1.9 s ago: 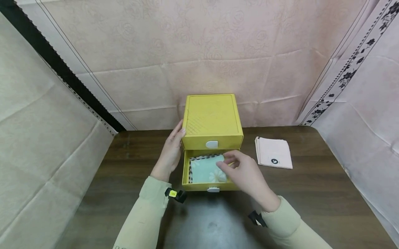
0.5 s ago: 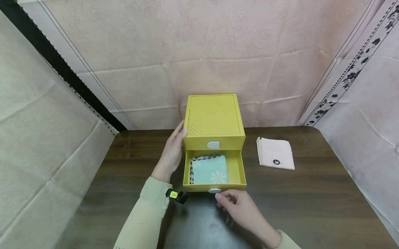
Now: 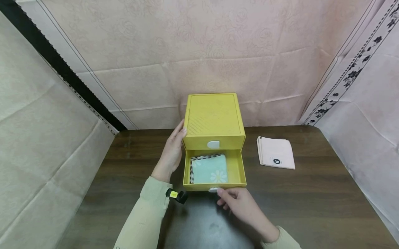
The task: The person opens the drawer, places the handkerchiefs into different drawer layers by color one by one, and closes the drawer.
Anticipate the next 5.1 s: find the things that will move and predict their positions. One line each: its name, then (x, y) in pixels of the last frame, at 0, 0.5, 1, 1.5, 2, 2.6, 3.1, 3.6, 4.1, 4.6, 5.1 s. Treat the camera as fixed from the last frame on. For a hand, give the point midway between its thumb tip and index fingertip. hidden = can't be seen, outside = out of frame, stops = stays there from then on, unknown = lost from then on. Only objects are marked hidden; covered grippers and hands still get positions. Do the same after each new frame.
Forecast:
yellow drawer with white handle: (214, 176) (214, 175) (214, 171) (214, 166) (214, 157) stops
right hand: (216, 195) (217, 192) (216, 186) (216, 177) (214, 161) (213, 158) (211, 162) (212, 169) (212, 169) (210, 168) (209, 168)

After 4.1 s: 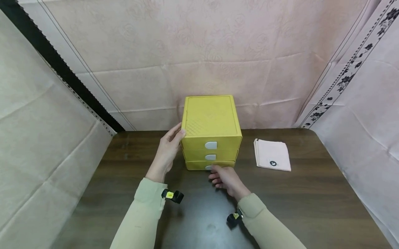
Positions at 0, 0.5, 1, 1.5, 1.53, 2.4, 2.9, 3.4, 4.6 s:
yellow drawer with white handle: (210, 166) (210, 166) (210, 166) (210, 168) (210, 169) (210, 172) (211, 174) (210, 177) (210, 181)
right hand: (210, 170) (208, 169) (206, 170) (206, 174) (206, 175) (207, 183) (207, 188) (207, 194) (207, 203)

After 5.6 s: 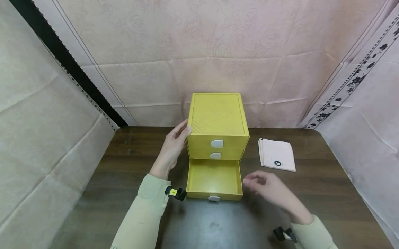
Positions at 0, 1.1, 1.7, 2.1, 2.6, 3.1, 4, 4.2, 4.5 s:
pink handkerchief with round logo: (277, 155) (277, 155) (276, 154) (276, 154) (276, 159) (277, 162) (274, 167) (272, 167) (263, 170)
right hand: (243, 181) (282, 147) (283, 152) (283, 154) (285, 160) (284, 161) (276, 162) (272, 162) (260, 167)

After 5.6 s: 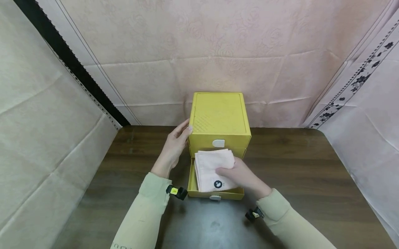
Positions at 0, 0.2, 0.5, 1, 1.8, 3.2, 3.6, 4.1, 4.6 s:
yellow drawer with white handle: (216, 181) (216, 181) (216, 181) (216, 181) (216, 181) (216, 180) (216, 180) (217, 176) (216, 170)
right hand: (214, 166) (212, 166) (211, 167) (214, 177) (221, 171) (212, 203) (214, 202) (216, 195) (216, 182)

